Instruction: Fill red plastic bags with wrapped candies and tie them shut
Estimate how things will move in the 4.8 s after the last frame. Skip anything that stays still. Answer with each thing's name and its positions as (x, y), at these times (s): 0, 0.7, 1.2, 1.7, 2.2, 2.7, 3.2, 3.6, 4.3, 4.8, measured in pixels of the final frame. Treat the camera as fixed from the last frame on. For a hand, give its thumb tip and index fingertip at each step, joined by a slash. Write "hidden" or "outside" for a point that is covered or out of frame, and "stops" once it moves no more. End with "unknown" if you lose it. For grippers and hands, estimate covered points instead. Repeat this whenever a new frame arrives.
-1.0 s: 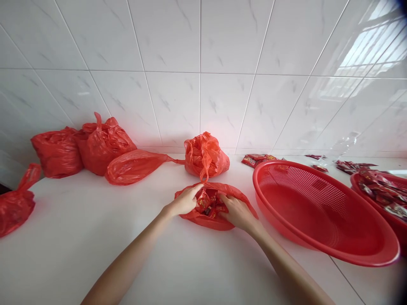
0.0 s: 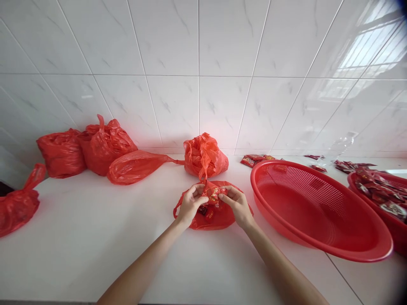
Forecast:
red candy packet with gold print: (213, 196) (213, 197) (211, 208) (211, 210) (212, 205) (211, 206) (211, 205) (213, 204) (212, 193) (215, 192)
left hand: (209, 196)/(208, 190) (211, 198)/(214, 199) (212, 204)/(215, 206) (210, 201)/(211, 208) (210, 199)/(208, 208) (209, 201)/(206, 210) (208, 197)/(210, 203) (209, 197)/(206, 208) (211, 202)/(211, 201) (210, 201)/(209, 208)
right hand: (220, 195)/(219, 193) (216, 202)/(217, 199) (217, 199)/(221, 200) (216, 199)/(217, 200) (220, 195)/(223, 197) (215, 199)/(215, 201) (215, 199)/(214, 198) (221, 194)/(220, 198) (216, 197)/(214, 201) (219, 195)/(218, 195)

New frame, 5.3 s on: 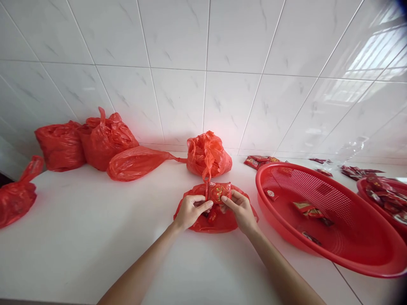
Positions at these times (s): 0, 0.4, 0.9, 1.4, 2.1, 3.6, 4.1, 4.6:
red candy packet with gold print: (219, 193) (219, 193) (219, 195) (220, 198) (217, 215) (220, 220) (220, 220) hidden
left hand: (213, 202)/(209, 211) (213, 202)/(212, 209) (212, 198)/(214, 203) (210, 199)/(210, 200) (202, 206)/(209, 196) (206, 208)/(213, 195) (204, 195)/(207, 190) (208, 203)/(207, 189)
right hand: (223, 196)/(221, 196) (227, 195)/(223, 195) (225, 196)/(221, 193) (226, 195)/(224, 194) (222, 210)/(227, 214) (217, 212)/(226, 218) (222, 201)/(221, 200) (220, 200)/(218, 198)

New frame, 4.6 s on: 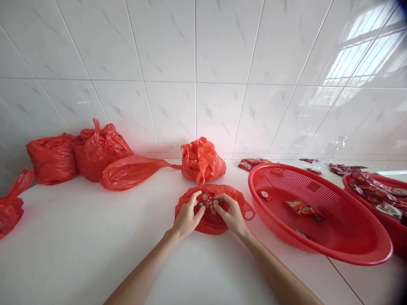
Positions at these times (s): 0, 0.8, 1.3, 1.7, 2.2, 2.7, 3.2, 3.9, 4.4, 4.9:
red candy packet with gold print: hidden hidden hidden (214, 217) (214, 211) (212, 208) (210, 204) (210, 206) stops
dark red candy packet with white circles: (209, 203) (208, 212) (210, 214) (205, 206) hidden hidden hidden hidden hidden hidden
left hand: (204, 207)/(202, 193) (201, 217)/(203, 195) (207, 218)/(210, 209) (199, 207)/(202, 198) (215, 223)/(211, 196) (213, 214)/(210, 201) (209, 208)/(208, 202) (208, 205)/(207, 213) (208, 205)/(209, 204) (207, 204)/(209, 202)
right hand: (215, 203)/(213, 202) (216, 207)/(212, 198) (224, 207)/(216, 195) (223, 209)/(219, 198) (220, 204)/(219, 193) (219, 203)/(219, 196) (216, 207)/(215, 206) (219, 202)/(222, 204) (218, 203)/(220, 206) (220, 201)/(223, 204)

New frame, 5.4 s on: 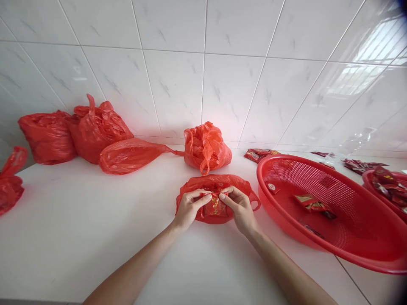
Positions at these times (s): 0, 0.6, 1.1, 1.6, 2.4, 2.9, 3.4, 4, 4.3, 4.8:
red candy packet with gold print: (214, 205) (214, 205) (213, 206) (212, 205) (213, 203) (214, 202) (216, 197) (215, 200) stops
left hand: (212, 196)/(216, 196) (212, 197)/(214, 198) (211, 196)/(212, 201) (207, 190)/(212, 193) (203, 185)/(211, 186) (203, 184)/(213, 186) (207, 189)/(211, 186) (209, 193)/(213, 191) (206, 189)/(210, 188) (208, 191)/(212, 193)
right hand: (222, 195)/(223, 196) (220, 197)/(222, 198) (220, 197)/(221, 198) (222, 196)/(223, 197) (225, 193)/(226, 195) (227, 191)/(227, 194) (230, 190)/(230, 192) (222, 195)/(220, 194) (222, 194)/(220, 191) (221, 195)/(221, 195)

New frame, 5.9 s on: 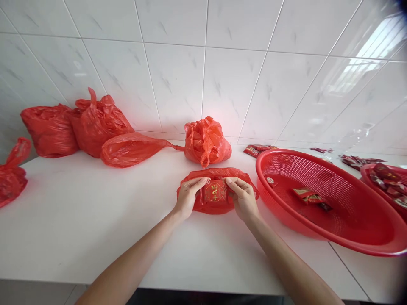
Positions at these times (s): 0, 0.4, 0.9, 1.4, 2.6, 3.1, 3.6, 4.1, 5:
red candy packet with gold print: (214, 191) (214, 181) (218, 180) (217, 182) (213, 188) (210, 191) stops
small black and white wrapped candy: hidden hidden hidden hidden hidden hidden (201, 176) (211, 183) (212, 187)
left hand: (207, 178)/(211, 179) (206, 179)/(209, 178) (213, 188)/(212, 190) (211, 190)/(209, 194) (201, 198)/(197, 170) (195, 188)/(197, 172) (203, 179)/(204, 177) (207, 178)/(212, 177) (208, 183)/(212, 181)
right hand: (228, 179)/(225, 182) (222, 186)/(224, 191) (227, 187)/(229, 190) (228, 189)/(237, 197) (220, 187)/(221, 184) (212, 202)/(208, 186) (213, 196)/(211, 191) (218, 185)/(215, 179) (219, 188)/(219, 185)

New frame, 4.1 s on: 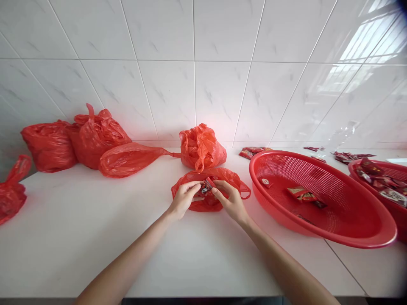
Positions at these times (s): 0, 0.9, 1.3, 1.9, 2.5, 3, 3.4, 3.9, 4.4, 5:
red plastic bag with candies: (209, 190) (209, 190) (209, 190) (209, 190) (209, 190) (209, 190) (206, 190) (203, 188) (201, 181) (201, 188)
small black and white wrapped candy: (205, 188) (205, 191) (207, 191) (204, 193) (204, 195) (214, 184) (206, 187) (206, 187) hidden hidden
left hand: (202, 184)/(207, 182) (203, 188)/(207, 186) (205, 190)/(208, 188) (203, 191)/(204, 184) (204, 193)/(203, 185) (195, 194)/(198, 192) (193, 198)/(194, 189) (186, 192)/(188, 187) (174, 175)/(172, 157) (148, 169)/(156, 150)
right hand: (213, 189)/(210, 184) (213, 192)/(213, 189) (214, 191)/(214, 191) (209, 199)/(208, 193) (208, 200)/(208, 194) (217, 187)/(221, 185) (224, 190)/(220, 182) (230, 181)/(226, 170) (246, 163)/(238, 151) (251, 152)/(241, 154)

